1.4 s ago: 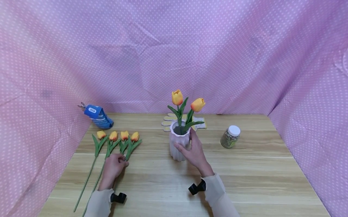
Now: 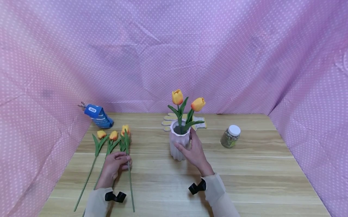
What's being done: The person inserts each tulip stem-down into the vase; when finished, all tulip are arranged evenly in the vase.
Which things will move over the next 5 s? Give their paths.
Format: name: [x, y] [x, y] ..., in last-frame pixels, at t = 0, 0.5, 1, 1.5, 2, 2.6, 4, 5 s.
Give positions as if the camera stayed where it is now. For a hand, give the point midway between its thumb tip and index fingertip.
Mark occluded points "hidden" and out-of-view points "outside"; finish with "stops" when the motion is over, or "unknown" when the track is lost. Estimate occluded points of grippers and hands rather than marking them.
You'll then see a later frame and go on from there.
yellow-orange artificial tulip: [128, 152] [125, 149] [122, 147] [119, 145] [115, 145] [110, 142] [104, 130] [113, 113]
left hand: [126, 157] [125, 154] [124, 152] [122, 148] [119, 147] [113, 143] [106, 130] [119, 113]

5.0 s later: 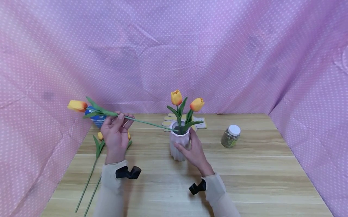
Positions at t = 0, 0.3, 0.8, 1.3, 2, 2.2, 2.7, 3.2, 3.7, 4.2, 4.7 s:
yellow-orange artificial tulip: [113, 114] [114, 112] [116, 109] [123, 110] [137, 112] [139, 110] [146, 100] [157, 100] [164, 98] [169, 113] [171, 114]
left hand: [118, 114] [120, 112] [124, 108] [134, 110] [146, 112] [146, 110] [154, 103] [165, 107] [171, 111] [160, 110] [147, 108]

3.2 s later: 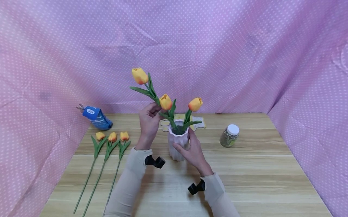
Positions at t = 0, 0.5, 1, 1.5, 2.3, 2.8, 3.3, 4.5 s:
yellow-orange artificial tulip: [156, 99] [163, 98] [168, 113] stops
left hand: [163, 107] [170, 111] [158, 110] [145, 109] [138, 105] [112, 113] [104, 128] [114, 154]

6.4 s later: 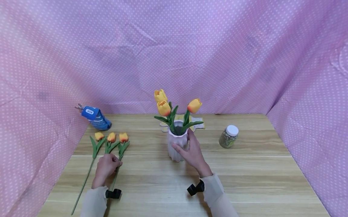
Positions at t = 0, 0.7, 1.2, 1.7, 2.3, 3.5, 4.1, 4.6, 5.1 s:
yellow-orange artificial tulip: [121, 156] [123, 156] [125, 156] [124, 155] [121, 150] [110, 142] [109, 133] [110, 125] [115, 117]
left hand: [117, 166] [119, 165] [124, 164] [123, 161] [121, 156] [112, 145] [110, 136] [111, 128] [117, 120]

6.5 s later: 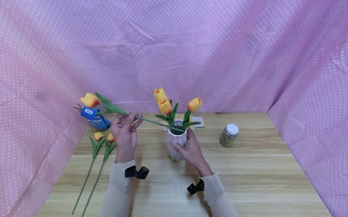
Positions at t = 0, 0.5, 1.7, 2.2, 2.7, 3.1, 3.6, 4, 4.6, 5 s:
yellow-orange artificial tulip: [123, 112] [121, 116] [148, 123] [152, 123] [152, 123] [152, 123] [152, 122] [153, 121] [163, 123] [171, 127]
left hand: [129, 115] [129, 118] [156, 125] [157, 128] [132, 119] [137, 124] [138, 119] [138, 117] [147, 122] [160, 127]

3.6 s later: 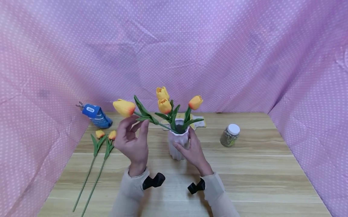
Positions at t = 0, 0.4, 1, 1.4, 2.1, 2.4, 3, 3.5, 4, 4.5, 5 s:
yellow-orange artificial tulip: [154, 121] [155, 120] [165, 122] [172, 127] [177, 130] stops
left hand: [140, 118] [140, 116] [149, 120] [162, 126] [168, 133] [161, 135] [119, 132] [98, 137] [98, 145] [101, 152] [102, 159]

